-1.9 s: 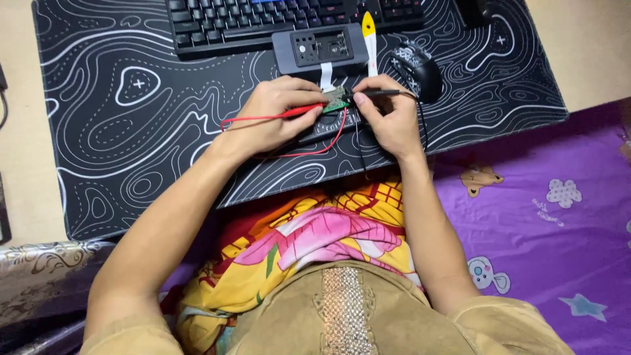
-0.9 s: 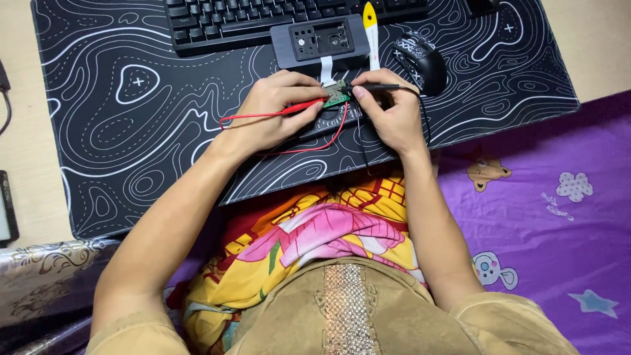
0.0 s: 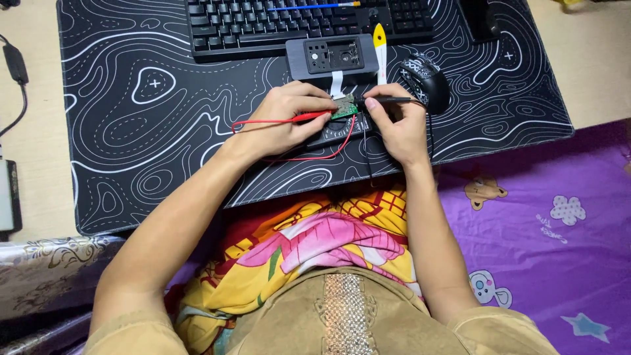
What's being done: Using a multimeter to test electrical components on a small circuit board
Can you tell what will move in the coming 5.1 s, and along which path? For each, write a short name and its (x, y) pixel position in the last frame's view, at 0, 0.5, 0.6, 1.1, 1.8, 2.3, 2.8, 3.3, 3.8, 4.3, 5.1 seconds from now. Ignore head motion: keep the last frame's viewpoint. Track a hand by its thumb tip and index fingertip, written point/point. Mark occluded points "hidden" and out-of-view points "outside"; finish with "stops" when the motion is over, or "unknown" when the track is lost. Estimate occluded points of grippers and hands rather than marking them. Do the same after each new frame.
black multimeter probe: (388, 100) (390, 100) (389, 100) (390, 101) (389, 101) (389, 102) (389, 101) (388, 102) (389, 100) (388, 98) (384, 112)

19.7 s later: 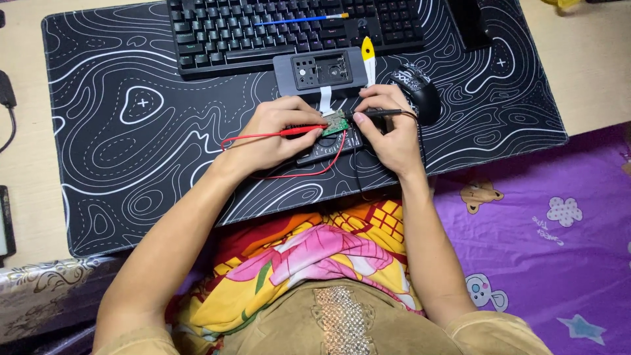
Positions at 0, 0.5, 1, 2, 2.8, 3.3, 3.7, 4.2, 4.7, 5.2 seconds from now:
right hand: (355, 112)/(358, 109) (357, 113)/(358, 109) (356, 113)/(357, 109) (355, 114)/(356, 113) (354, 115)/(353, 111) (352, 123)/(353, 123) (355, 114)/(354, 114) stops

